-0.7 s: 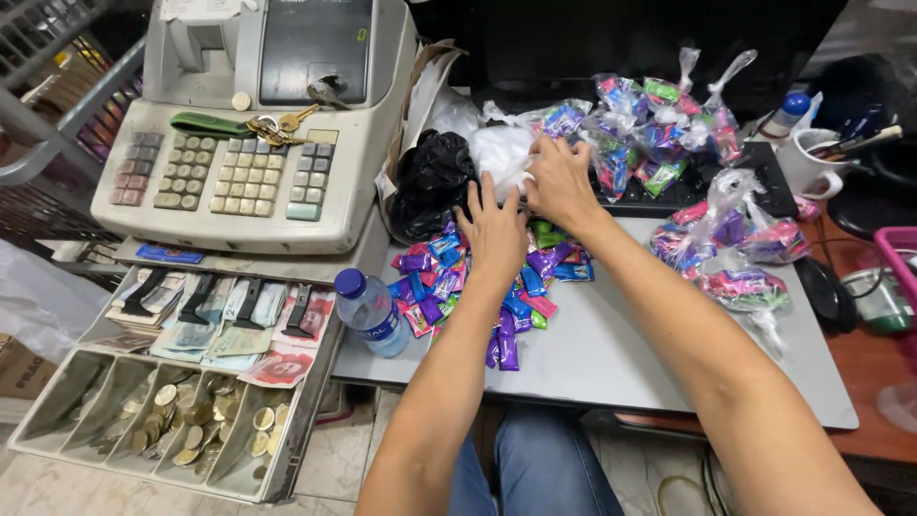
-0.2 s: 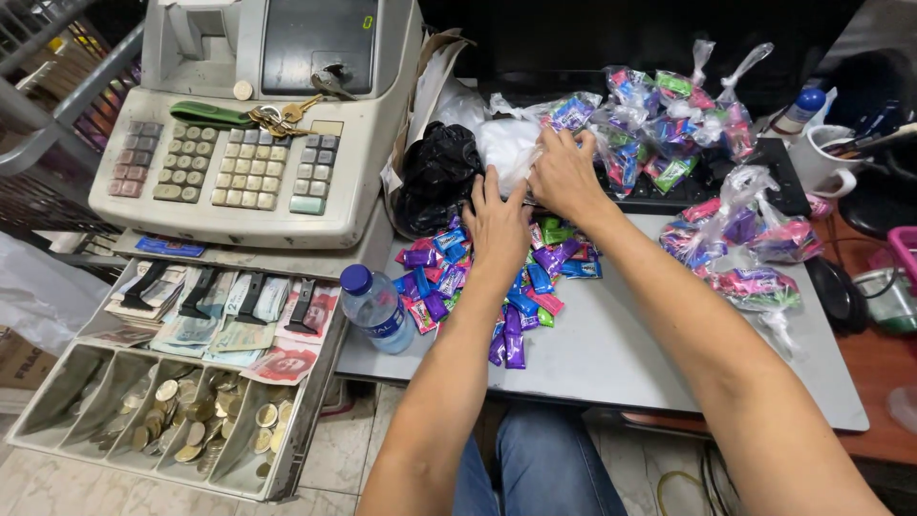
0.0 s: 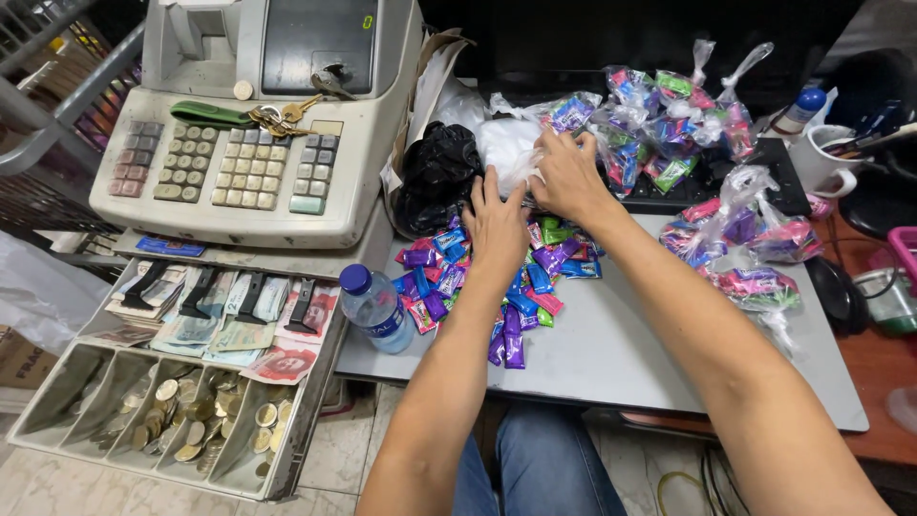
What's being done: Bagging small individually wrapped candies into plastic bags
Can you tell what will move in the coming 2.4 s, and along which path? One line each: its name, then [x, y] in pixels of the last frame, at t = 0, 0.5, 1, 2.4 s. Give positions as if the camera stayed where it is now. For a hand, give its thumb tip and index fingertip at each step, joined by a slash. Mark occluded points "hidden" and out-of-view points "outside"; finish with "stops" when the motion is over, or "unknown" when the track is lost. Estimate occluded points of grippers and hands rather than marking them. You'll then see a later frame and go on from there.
left hand: [527, 215]/[523, 188] [524, 215]/[522, 191] [521, 215]/[519, 192] [546, 455]/[591, 282]
right hand: [532, 181]/[544, 176] [529, 179]/[538, 177] [523, 175]/[533, 172] [650, 367]/[636, 370]

